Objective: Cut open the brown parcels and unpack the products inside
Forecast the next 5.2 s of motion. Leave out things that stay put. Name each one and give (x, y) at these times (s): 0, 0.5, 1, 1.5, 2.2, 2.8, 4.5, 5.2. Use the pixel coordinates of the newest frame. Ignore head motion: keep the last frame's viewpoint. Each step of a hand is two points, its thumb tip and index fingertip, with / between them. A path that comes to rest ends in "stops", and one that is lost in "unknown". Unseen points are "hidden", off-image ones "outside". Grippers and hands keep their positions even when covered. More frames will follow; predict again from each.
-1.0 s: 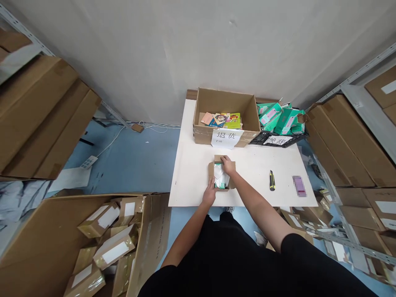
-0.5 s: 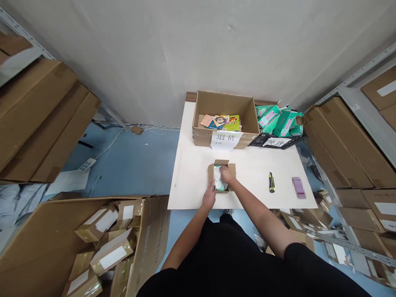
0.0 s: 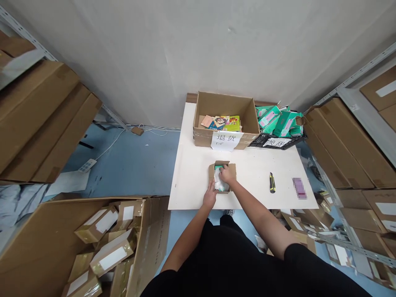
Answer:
green product box: (220, 176) (220, 176) (221, 186) (222, 186) (230, 188) (235, 189) hidden (229, 184)
clear plastic air cushion: (218, 177) (221, 174) (215, 169) stops
right hand: (221, 173)/(219, 171) (220, 190)/(217, 187) (224, 190)/(216, 177) (223, 184)/(220, 182) (223, 177)/(224, 181) (229, 176)/(228, 179) unknown

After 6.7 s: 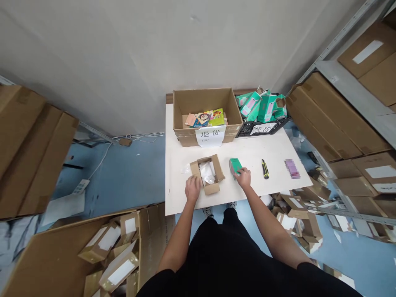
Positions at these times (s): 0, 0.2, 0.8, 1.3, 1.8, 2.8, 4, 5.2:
green product box: (236, 167) (235, 166) (235, 164) (239, 165) (240, 162) (241, 161) (241, 165) (270, 170)
light blue bottle: hidden hidden hidden hidden hidden hidden (243, 160) (273, 137)
clear plastic air cushion: (185, 168) (184, 168) (181, 171) (206, 171) stops
left hand: (198, 180)/(198, 176) (190, 176)/(190, 171) (184, 180)/(183, 170) (227, 171)/(229, 161) (240, 163)/(238, 157) (238, 165)/(236, 156) (242, 170)/(236, 160) (292, 134)/(254, 111)
right hand: (236, 172)/(235, 171) (236, 171)/(236, 171) (235, 166)/(236, 166) (236, 161)/(236, 161) (242, 167)/(240, 156) (240, 167)/(240, 158) (243, 163)/(244, 157) (276, 157)/(277, 126)

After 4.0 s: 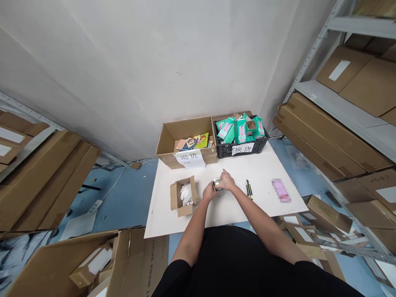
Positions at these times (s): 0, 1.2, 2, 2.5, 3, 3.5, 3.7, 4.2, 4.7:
light blue bottle: (217, 182) (218, 161) (224, 162) (221, 162) (222, 165) (223, 167) (223, 168) (219, 178) (214, 177)
left hand: (221, 193)/(216, 182) (224, 159)/(202, 140) (228, 160)/(208, 136) (228, 160)/(206, 137) (226, 160)/(207, 138) (228, 163)/(210, 140) (226, 165)/(213, 143) (218, 171)/(217, 158) (215, 176)/(210, 163)
right hand: (216, 185)/(219, 179) (218, 180)/(228, 151) (222, 177)/(230, 148) (222, 176)/(231, 149) (220, 178)/(228, 151) (221, 179)/(229, 152) (222, 181)/(227, 154) (220, 190)/(220, 166) (220, 183)/(221, 185)

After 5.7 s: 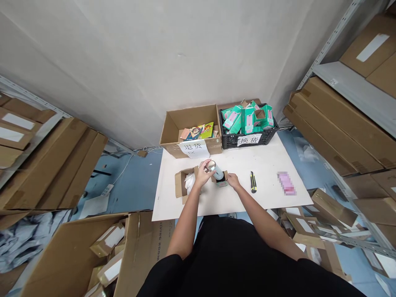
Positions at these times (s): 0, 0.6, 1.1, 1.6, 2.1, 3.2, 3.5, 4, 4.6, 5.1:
light blue bottle: (215, 170) (217, 173) (221, 175) (220, 178) hidden hidden hidden hidden hidden hidden
left hand: (215, 171)/(211, 160) (218, 177)/(216, 166) (224, 181)/(219, 169) (220, 183)/(216, 175) (224, 184)/(223, 182) (218, 179)/(216, 176) (218, 179)/(217, 171) (217, 182)/(216, 171) (219, 186)/(219, 177) (220, 186)/(221, 181)
right hand: (225, 173)/(227, 180) (225, 174)/(227, 180) (225, 174)/(227, 181) (225, 175)/(227, 181) (225, 177)/(226, 181) (221, 183)/(220, 179) (224, 185)/(222, 177) (227, 182)/(228, 171) (225, 182)/(223, 177) (225, 185)/(223, 184)

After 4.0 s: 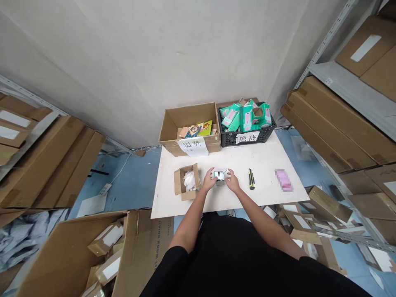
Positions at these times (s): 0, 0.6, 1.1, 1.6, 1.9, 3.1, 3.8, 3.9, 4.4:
green product box: (220, 176) (220, 176) (220, 176) (221, 173) (223, 155) (266, 88) (246, 102) (243, 103) (247, 104)
left hand: (216, 179)/(215, 168) (218, 183)/(218, 174) (218, 183)/(220, 178) (219, 176)/(216, 169) (221, 158)/(218, 150) (267, 86)/(262, 78) (244, 103)/(243, 98) (238, 100)/(238, 94) (217, 120)/(218, 110)
right hand: (225, 179)/(227, 169) (224, 179)/(222, 174) (224, 182)/(221, 181) (223, 175)/(223, 169) (226, 156)/(228, 151) (270, 84)/(273, 80) (248, 100)/(246, 97) (251, 98)/(249, 94) (233, 112)/(232, 103)

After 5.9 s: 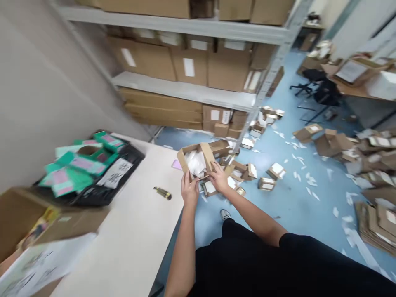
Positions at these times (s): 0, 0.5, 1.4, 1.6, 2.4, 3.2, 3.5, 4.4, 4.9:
small open cardboard parcel: (196, 163) (283, 155) hidden hidden hidden hidden hidden hidden hidden
clear plastic air cushion: (196, 163) (281, 155) hidden hidden hidden hidden hidden hidden hidden
left hand: (198, 182)/(200, 179) (271, 160)/(278, 152) (142, 294)/(126, 284) outside outside outside outside outside unknown
right hand: (210, 178)/(206, 176) (278, 168)/(282, 159) (150, 266)/(131, 264) outside unknown

